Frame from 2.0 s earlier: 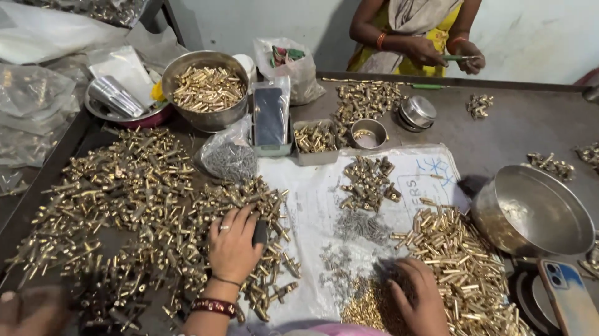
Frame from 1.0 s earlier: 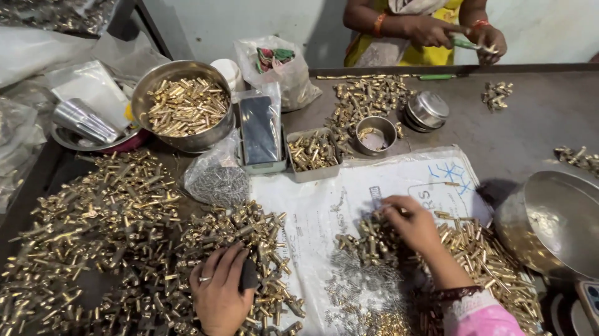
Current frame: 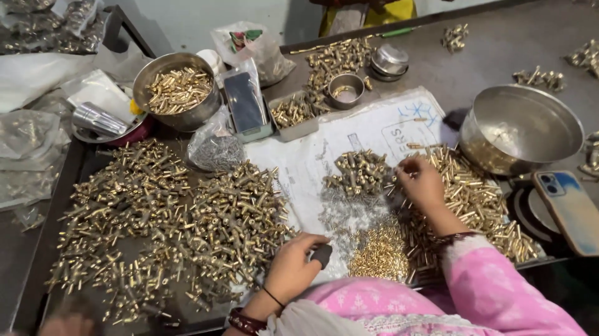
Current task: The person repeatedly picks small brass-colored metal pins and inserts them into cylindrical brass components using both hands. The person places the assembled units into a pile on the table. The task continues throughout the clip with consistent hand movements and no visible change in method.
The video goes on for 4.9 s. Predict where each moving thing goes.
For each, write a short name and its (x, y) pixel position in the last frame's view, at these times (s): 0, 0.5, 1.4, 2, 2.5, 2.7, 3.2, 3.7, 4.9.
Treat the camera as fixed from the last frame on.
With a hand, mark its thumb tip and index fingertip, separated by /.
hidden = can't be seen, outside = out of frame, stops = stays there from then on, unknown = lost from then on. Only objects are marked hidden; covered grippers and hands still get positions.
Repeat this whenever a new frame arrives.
handful of brass fittings: hidden (319, 233) (325, 236) (336, 252) (324, 224) (332, 226) (330, 232) (334, 234) (317, 234)
left hand: (320, 256)/(325, 240) (330, 245)/(332, 232) (338, 245)/(345, 238) (345, 270)/(350, 265) (330, 237)/(341, 222) (335, 239)/(347, 227) (330, 248)/(345, 232) (336, 249)/(347, 235) (312, 219)/(325, 226)
right hand: (399, 173)/(403, 166) (397, 207)/(395, 200) (364, 228)/(362, 221) (347, 258)/(345, 253) (387, 194)/(384, 184) (379, 200)/(374, 193) (380, 207)/(374, 196) (348, 219)/(341, 211) (342, 236)/(340, 228)

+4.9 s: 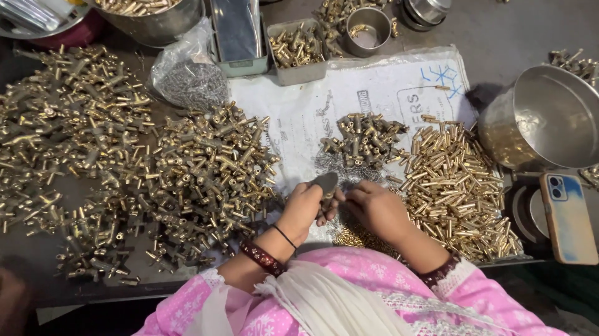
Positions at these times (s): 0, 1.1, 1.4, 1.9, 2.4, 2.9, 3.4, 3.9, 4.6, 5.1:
handful of brass fittings: (328, 205) (333, 218) (336, 215) (330, 209) (326, 216) (328, 194) (332, 202) (337, 209) (336, 203) (337, 209)
left hand: (324, 187)/(338, 198) (336, 193)/(348, 201) (337, 199)/(349, 206) (334, 188)/(339, 205) (328, 207)/(340, 189) (330, 211)/(342, 202) (334, 219)/(348, 207) (336, 226)/(350, 214) (337, 219)/(354, 208) (336, 225)/(350, 214)
right hand: (351, 208)/(350, 199) (351, 212)/(354, 203) (349, 212)/(355, 202) (409, 155)/(409, 147) (361, 198)/(357, 189) (361, 202)/(361, 196) (360, 202)/(363, 192) (364, 208)/(357, 190) (397, 168)/(396, 156) (351, 207)/(349, 198)

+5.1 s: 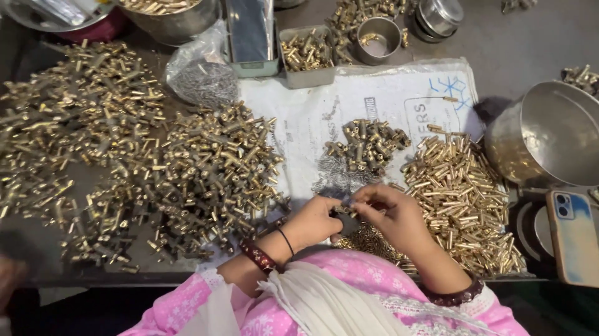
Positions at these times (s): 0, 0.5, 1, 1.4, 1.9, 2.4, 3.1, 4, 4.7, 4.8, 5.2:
handful of brass fittings: (343, 210) (348, 220) (340, 218) (329, 216) (324, 213) (326, 211) (327, 225) (332, 220) (323, 219) (322, 212) (321, 200)
left hand: (342, 226)/(356, 216) (345, 234)/(361, 222) (346, 204)/(354, 217) (332, 197)/(343, 209) (325, 197)/(335, 209) (322, 185)/(337, 205) (326, 205)/(338, 210) (332, 213)/(345, 208) (323, 204)/(336, 203) (317, 198)/(331, 206) (328, 211)/(337, 198)
right hand: (357, 208)/(356, 200) (366, 206)/(367, 191) (381, 193)/(383, 183) (356, 212)/(356, 205) (352, 211)/(354, 206) (344, 208)/(343, 198) (338, 225)/(342, 219) (385, 168)/(389, 163) (350, 199)/(348, 194) (349, 199)/(346, 194) (355, 194)/(351, 184)

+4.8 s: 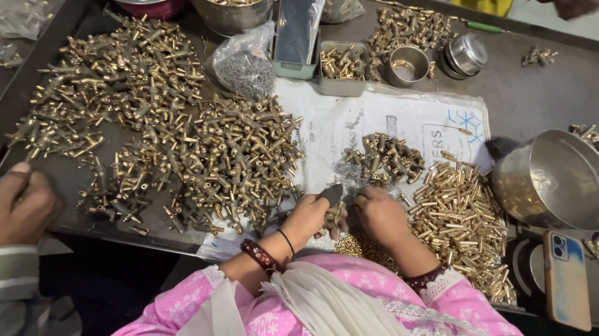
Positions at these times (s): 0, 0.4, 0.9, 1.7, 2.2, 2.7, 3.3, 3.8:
handful of brass fittings: (334, 216) (334, 204) (353, 208) (342, 206) (340, 208) (354, 213) (345, 224) (336, 221)
left hand: (332, 201)/(344, 212) (341, 215)/(351, 204) (342, 226)/(353, 207) (349, 217)/(356, 207) (345, 218)/(352, 216) (349, 229)/(361, 222) (351, 208)/(360, 218) (344, 200)/(351, 213)
right hand: (359, 208)/(357, 204) (367, 204)/(364, 194) (372, 211)/(370, 203) (432, 180)/(439, 173) (431, 182)/(438, 174) (373, 212)/(369, 203) (384, 213)/(381, 205) (377, 222)/(374, 212)

